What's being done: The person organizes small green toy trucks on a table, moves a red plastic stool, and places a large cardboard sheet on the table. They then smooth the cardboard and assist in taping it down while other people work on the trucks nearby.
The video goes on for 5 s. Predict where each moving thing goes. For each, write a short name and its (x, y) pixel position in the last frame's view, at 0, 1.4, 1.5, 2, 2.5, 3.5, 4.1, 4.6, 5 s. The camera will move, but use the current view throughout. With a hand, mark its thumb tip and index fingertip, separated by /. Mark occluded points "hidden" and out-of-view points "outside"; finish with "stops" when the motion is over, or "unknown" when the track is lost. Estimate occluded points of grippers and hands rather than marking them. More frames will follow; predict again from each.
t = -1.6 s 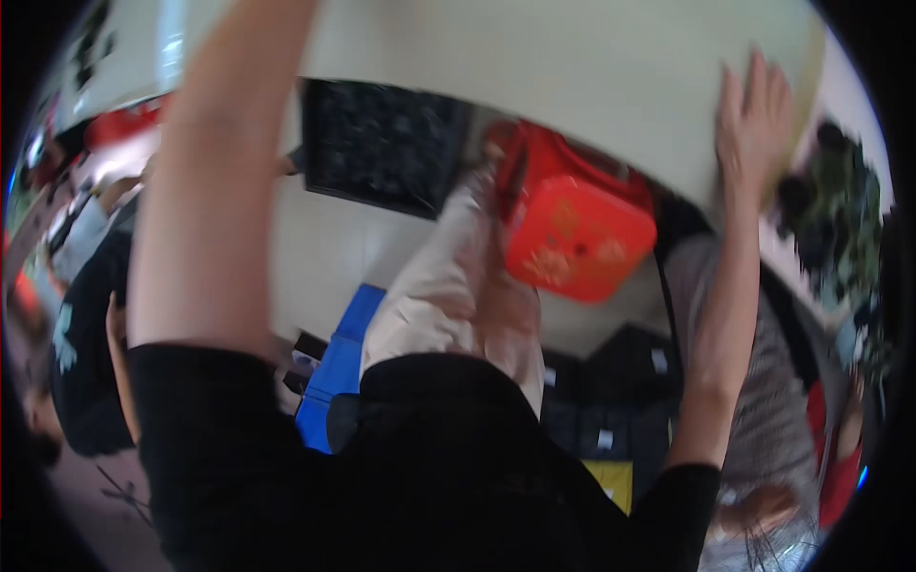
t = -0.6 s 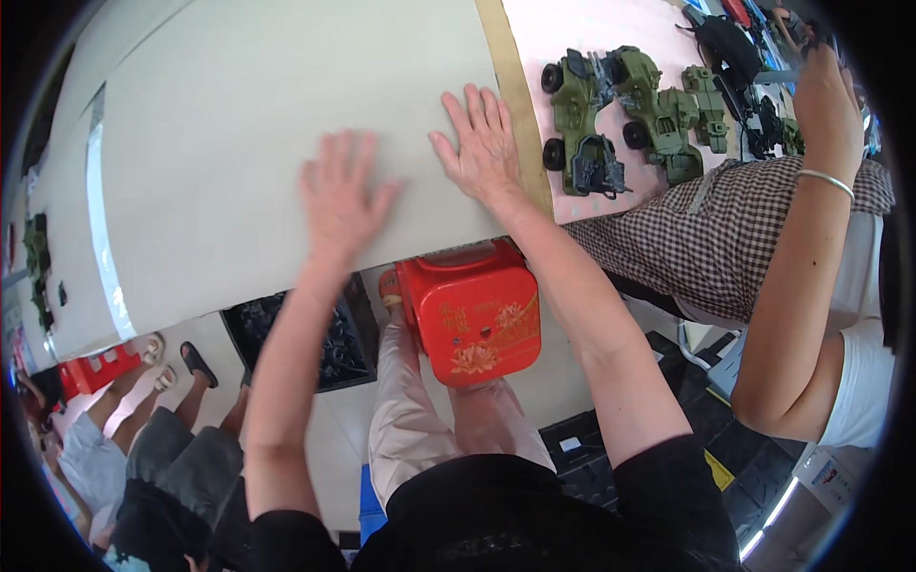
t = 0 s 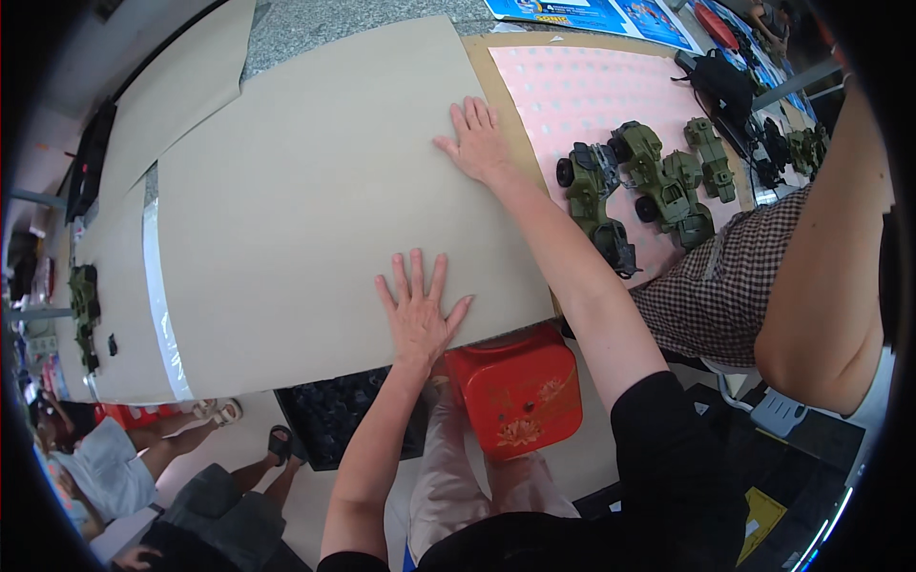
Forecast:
large beige cardboard sheet: (336, 200) (327, 222) (317, 232) (327, 215) (312, 195) (338, 177) (375, 215) (367, 251) (337, 239)
left hand: (463, 299)/(437, 258) (518, 327)/(522, 292) (517, 324)/(519, 290) (425, 300)/(397, 272) (301, 294)/(266, 285) (297, 276)/(261, 267) (296, 280)/(260, 269) (290, 284)/(255, 271) (285, 285)/(252, 272)
right hand: (436, 138)/(456, 105) (425, 156)/(433, 124) (423, 156)/(430, 123) (446, 139)/(446, 109) (441, 128)/(444, 97) (445, 117)/(446, 89) (446, 118)/(446, 90) (437, 126)/(441, 99) (445, 188)/(448, 147)

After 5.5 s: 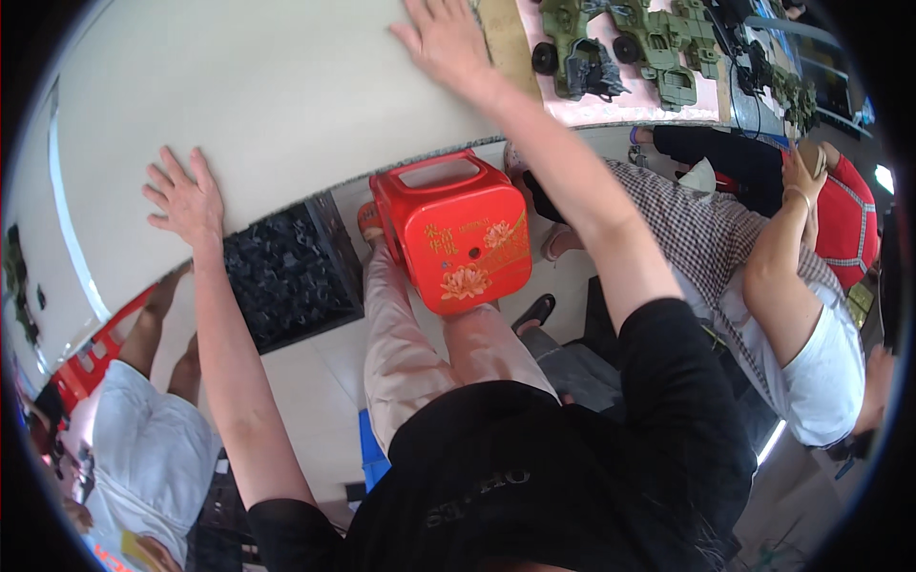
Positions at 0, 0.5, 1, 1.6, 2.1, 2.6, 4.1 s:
large beige cardboard sheet: (250, 86) (241, 69) (229, 78) (207, 83) stops
right hand: (389, 35)/outside (387, 111)/(410, 63) (376, 137)/(396, 92) (390, 124)/(408, 82) (391, 125)/(409, 82) (384, 130)/(398, 93) (128, 127)/(120, 109)

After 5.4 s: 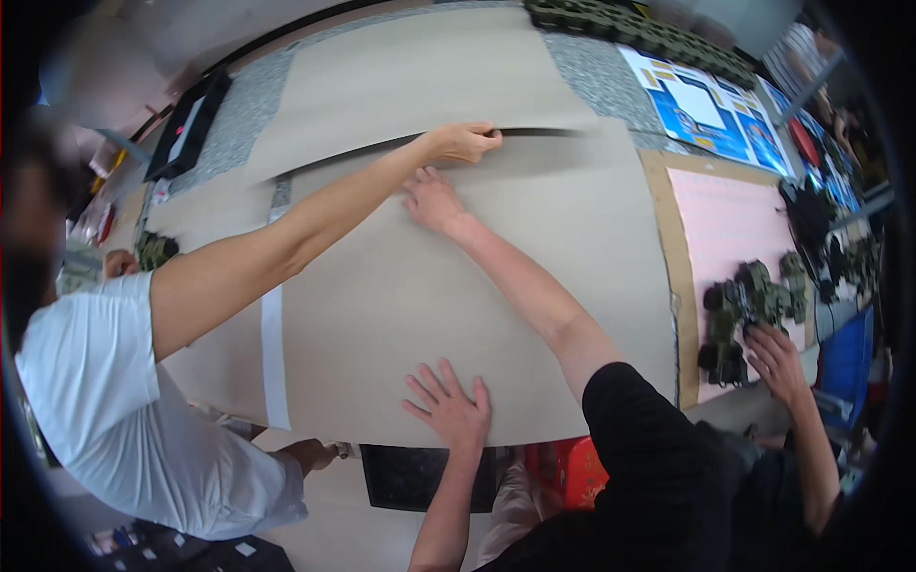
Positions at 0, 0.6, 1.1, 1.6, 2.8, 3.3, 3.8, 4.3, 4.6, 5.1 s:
large beige cardboard sheet: (422, 79) (434, 82) (428, 88) (451, 99) (470, 78) (513, 74) stops
right hand: (410, 193)/(413, 178) (585, 106)/(572, 126) (579, 127)/(582, 133) (601, 146)/(602, 153) (581, 150)/(590, 150) (591, 151)/(599, 140) (585, 189)/(589, 176) (583, 212)/(587, 199) (579, 228)/(584, 213) (561, 242)/(578, 218)

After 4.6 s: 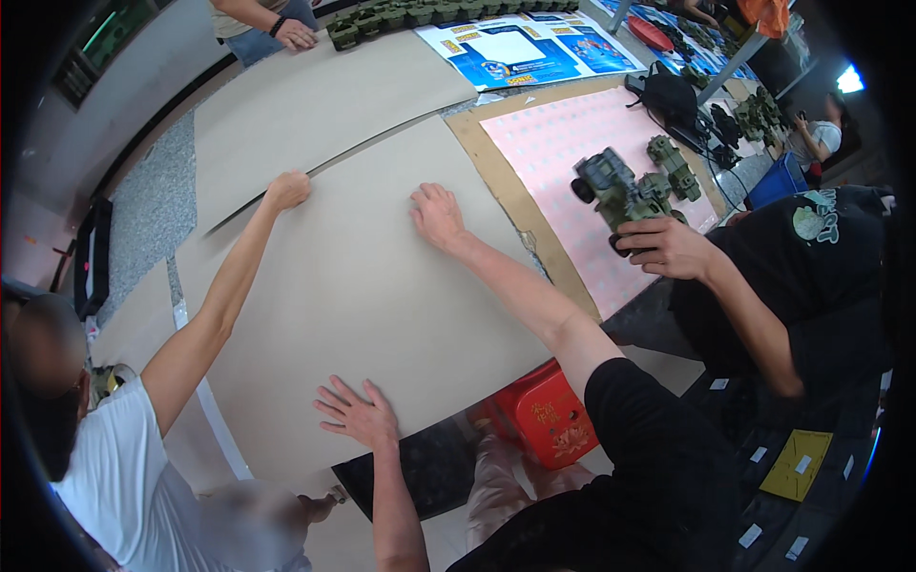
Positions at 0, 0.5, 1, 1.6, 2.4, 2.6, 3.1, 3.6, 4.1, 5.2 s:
right hand: (415, 214)/(414, 199) (405, 233)/(412, 205) (401, 231)/(408, 203) (399, 230)/(406, 203) (402, 233)/(409, 206) (402, 233)/(409, 205) (406, 231)/(411, 203) (389, 216)/(397, 191) unknown

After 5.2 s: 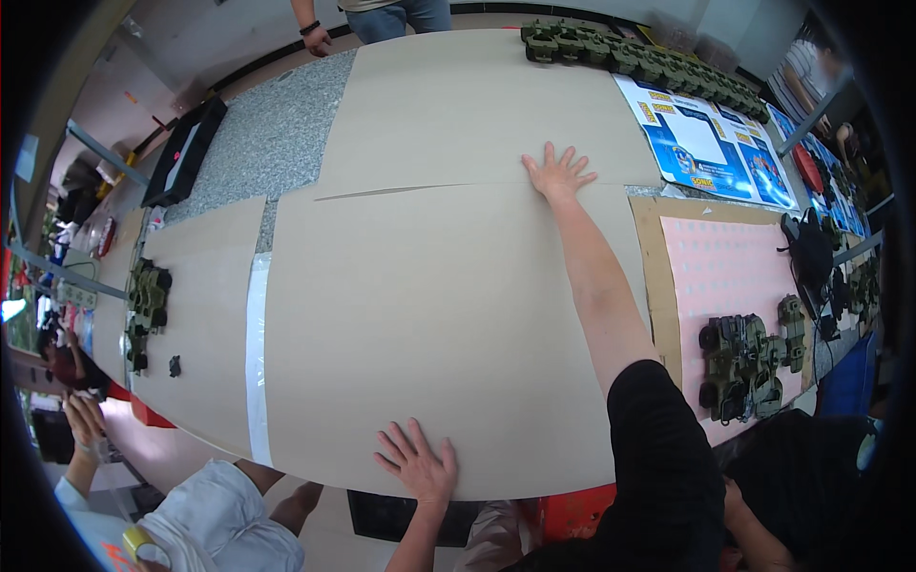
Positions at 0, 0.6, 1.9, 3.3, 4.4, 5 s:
left hand: (444, 445)/(408, 423) (453, 434)/(416, 413) (459, 438)/(422, 418) stops
right hand: (525, 158)/(551, 144) (527, 163)/(551, 141) (308, 316)/(301, 302) (308, 228)/(315, 204) (304, 213)/(310, 192) (304, 240)/(311, 227)

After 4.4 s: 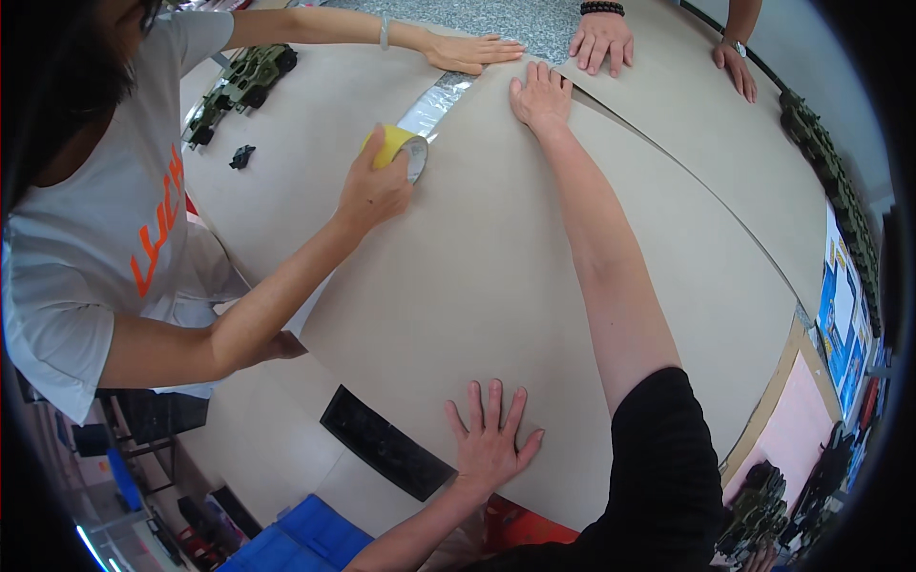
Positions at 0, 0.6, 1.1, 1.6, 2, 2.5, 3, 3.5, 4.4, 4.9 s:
left hand: (538, 434)/(519, 393) (543, 430)/(526, 388) (545, 424)/(524, 379) (547, 414)/(530, 370) unknown
right hand: (517, 82)/(534, 67) (503, 108)/(517, 100) (357, 361)/(347, 321) unknown

